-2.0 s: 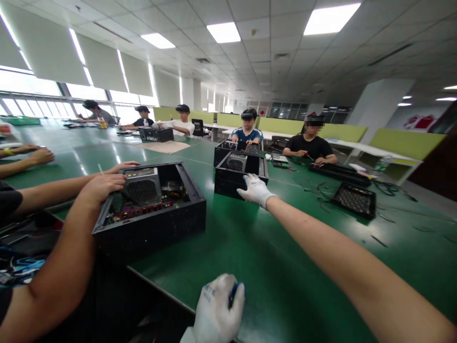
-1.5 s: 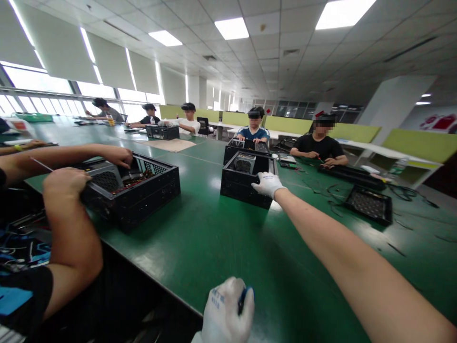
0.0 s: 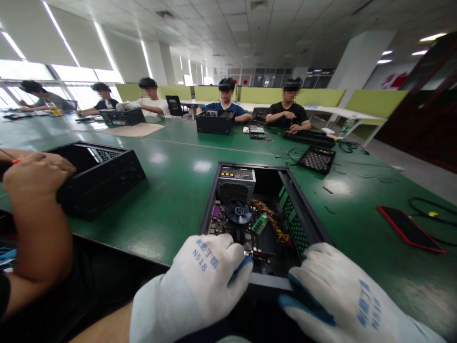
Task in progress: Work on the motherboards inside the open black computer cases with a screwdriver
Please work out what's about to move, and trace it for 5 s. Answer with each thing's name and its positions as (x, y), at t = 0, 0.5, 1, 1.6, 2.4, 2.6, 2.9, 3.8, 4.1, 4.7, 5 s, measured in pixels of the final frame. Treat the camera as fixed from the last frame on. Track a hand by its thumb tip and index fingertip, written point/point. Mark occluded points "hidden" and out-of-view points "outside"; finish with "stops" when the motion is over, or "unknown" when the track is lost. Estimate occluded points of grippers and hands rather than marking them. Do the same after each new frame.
black computer case with dark motherboard: (261, 227) (260, 235) (267, 243) stops
round CPU cooler fan: (238, 212) (238, 212) (234, 214) (251, 208) (269, 195) (275, 195) stops
left hand: (246, 264)/(237, 269) (246, 267)/(236, 278) (246, 268)/(234, 278) (247, 268)/(236, 277) (245, 265)/(235, 277) (244, 262)/(238, 272) (243, 236)/(247, 228) (235, 225)/(242, 213) stops
right hand: (293, 307)/(292, 285) (268, 260)/(272, 245) (245, 230)/(245, 229) (258, 226)/(259, 224) (261, 196)/(268, 193) (267, 193)/(270, 191) (268, 194)/(270, 193) (268, 198)/(268, 193) stops

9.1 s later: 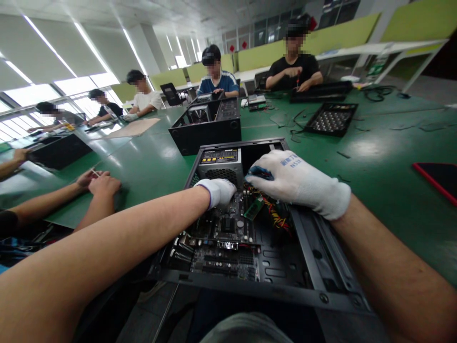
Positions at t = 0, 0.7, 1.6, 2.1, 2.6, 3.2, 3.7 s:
black computer case with dark motherboard: (246, 229) (246, 229) (238, 219) (170, 203) (136, 194) (85, 179) (85, 179)
round CPU cooler fan: (258, 175) (258, 176) (236, 177) (236, 177) hidden hidden hidden
left hand: (227, 209)/(232, 199) (226, 211)/(231, 202) (220, 205)/(216, 211) (46, 169)/(110, 184) (207, 225)/(212, 219) (205, 219)/(211, 218) unknown
right hand: (248, 179)/(252, 174) (248, 180)/(253, 175) (295, 186)/(287, 163) unknown

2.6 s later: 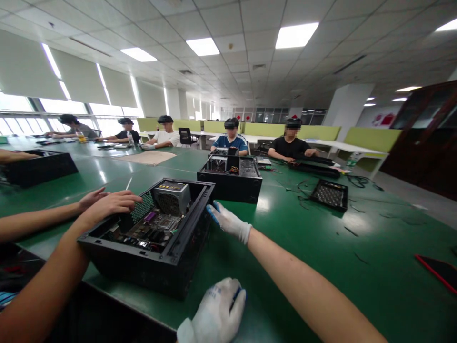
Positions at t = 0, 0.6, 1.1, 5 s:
black computer case with dark motherboard: (154, 233) (110, 206) stops
black computer case with blue motherboard: (230, 178) (229, 177) (230, 178) (290, 284)
left hand: (239, 293)/(242, 286) (234, 284)/(237, 284) unknown
right hand: (206, 214)/(208, 206) (234, 189)/(239, 178) (237, 183)/(239, 177) unknown

